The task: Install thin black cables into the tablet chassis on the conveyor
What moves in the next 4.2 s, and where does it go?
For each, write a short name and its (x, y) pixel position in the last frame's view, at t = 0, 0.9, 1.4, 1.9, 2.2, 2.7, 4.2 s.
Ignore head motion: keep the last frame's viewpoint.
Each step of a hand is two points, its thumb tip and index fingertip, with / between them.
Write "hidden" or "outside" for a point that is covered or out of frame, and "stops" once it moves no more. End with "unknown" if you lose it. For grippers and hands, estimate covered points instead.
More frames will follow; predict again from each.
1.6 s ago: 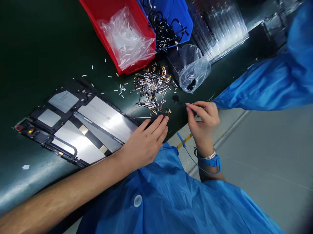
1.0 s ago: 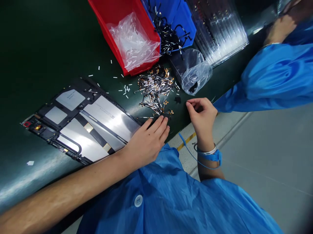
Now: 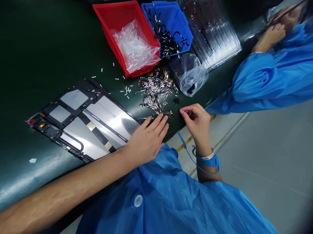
right hand: (182, 111)/(180, 112) (171, 116)/(166, 115) (180, 106)/(177, 107) (185, 107)/(183, 108) (188, 106)/(186, 106) (186, 107)/(185, 108) (167, 113)/(165, 115)

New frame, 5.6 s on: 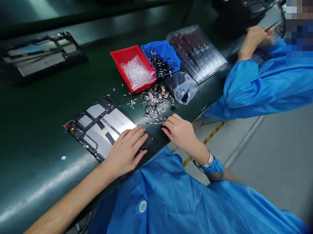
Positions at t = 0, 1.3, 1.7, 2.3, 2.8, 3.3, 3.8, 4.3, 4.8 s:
tablet chassis with silver panels: (42, 55) hidden (71, 143) (118, 141) stops
thin black cable: (156, 124) (163, 111) (152, 127) (131, 140) (90, 127) (99, 112) (80, 124) (81, 124) (78, 151)
right hand: (163, 127)/(164, 129) (174, 106)/(168, 108) (156, 122)/(158, 120) (141, 129)/(137, 134) (106, 124)/(84, 128) (110, 86)/(107, 93) (84, 125)/(80, 131) (98, 110)/(85, 108) (80, 146)/(82, 139)

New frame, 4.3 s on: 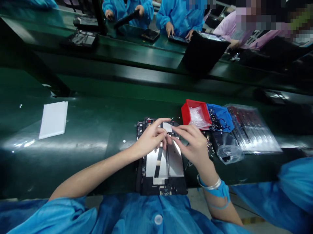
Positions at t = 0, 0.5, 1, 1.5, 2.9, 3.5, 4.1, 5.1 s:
tablet chassis with silver panels: (164, 158) (164, 158) (164, 158) (164, 158) (164, 158) (164, 158) (160, 150) (162, 111)
thin black cable: (167, 133) (151, 146) (149, 148) (150, 145) (152, 140) (152, 140) (150, 144) hidden
left hand: (170, 133)/(173, 121) (132, 154)/(139, 144) (139, 165)/(144, 154) (142, 164)/(145, 153) (147, 164)/(152, 153) (149, 166)/(154, 153) (145, 174)/(145, 152) unknown
right hand: (178, 131)/(173, 127) (153, 143)/(153, 139) (151, 142)/(152, 140) (152, 138)/(154, 139) (153, 137)/(153, 139) (160, 141)/(152, 138) (175, 156)/(179, 163) (212, 170)/(211, 170)

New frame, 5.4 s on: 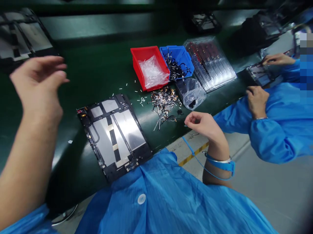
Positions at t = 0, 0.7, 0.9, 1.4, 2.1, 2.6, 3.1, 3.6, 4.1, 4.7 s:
thin black cable: (170, 119) (173, 121) (168, 120) (147, 108) (137, 108) (142, 109) (142, 117) (113, 123) (96, 140) (96, 138)
left hand: (78, 80)/(73, 61) (166, 124)/(169, 128) (162, 126)/(162, 137) (146, 117)/(156, 118) (137, 110)/(142, 92) (140, 117)/(143, 92) (135, 112)/(131, 88) (77, 128)/(78, 107) (83, 164)/(91, 151) (91, 161)/(95, 147)
right hand: (185, 123)/(186, 124) (185, 125)/(180, 128) (178, 122)/(171, 124) (154, 113)/(148, 115) (137, 106)/(133, 110) (142, 113)/(138, 113) (158, 82)/(147, 73) (113, 116)/(110, 114) (91, 138)/(92, 133) (95, 126)/(96, 127)

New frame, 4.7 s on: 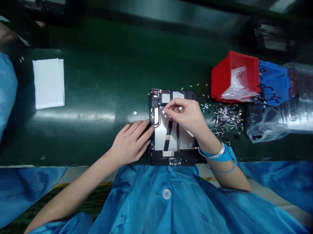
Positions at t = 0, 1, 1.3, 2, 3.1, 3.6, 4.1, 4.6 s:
tablet chassis with silver panels: (173, 127) (173, 127) (173, 127) (173, 127) (166, 121) (139, 26) (111, 5) (111, 5)
thin black cable: (159, 121) (159, 120) (160, 119) (160, 113) (158, 108) hidden hidden hidden
left hand: (149, 139)/(154, 127) (153, 142)/(157, 127) (156, 144)/(160, 125) (160, 143)/(162, 123) (153, 143)/(146, 120) (139, 39)/(141, 26) (172, 55)/(174, 31) (203, 155)/(208, 145)
right hand: (165, 110)/(164, 112) (168, 122)/(159, 120) (168, 119)/(160, 117) (163, 104)/(161, 107) (197, 134)/(196, 118) (234, 139)/(231, 139) (232, 134)/(228, 135) (241, 151)/(236, 149)

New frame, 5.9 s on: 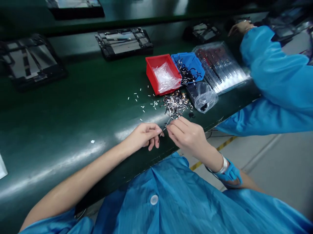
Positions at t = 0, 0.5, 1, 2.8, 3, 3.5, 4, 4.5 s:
tablet chassis with silver panels: (124, 42) (124, 42) (124, 42) (102, 62) (107, 100) (135, 136) stops
thin black cable: (165, 128) (151, 117) (138, 104) (159, 93) (160, 97) (126, 131) (117, 140) (119, 140)
left hand: (164, 130)/(162, 137) (153, 119)/(155, 123) (137, 107)/(140, 96) (86, 69)/(87, 72) (110, 123)/(107, 123) (145, 188)/(156, 176) (115, 186)/(122, 178) (120, 162)/(118, 148)
right hand: (169, 128)/(169, 133) (154, 118)/(150, 119) (161, 80)/(156, 78) (162, 90)/(156, 92) (159, 90)/(159, 89) (124, 129)/(131, 124) (115, 139)/(118, 134) (114, 135)/(118, 133)

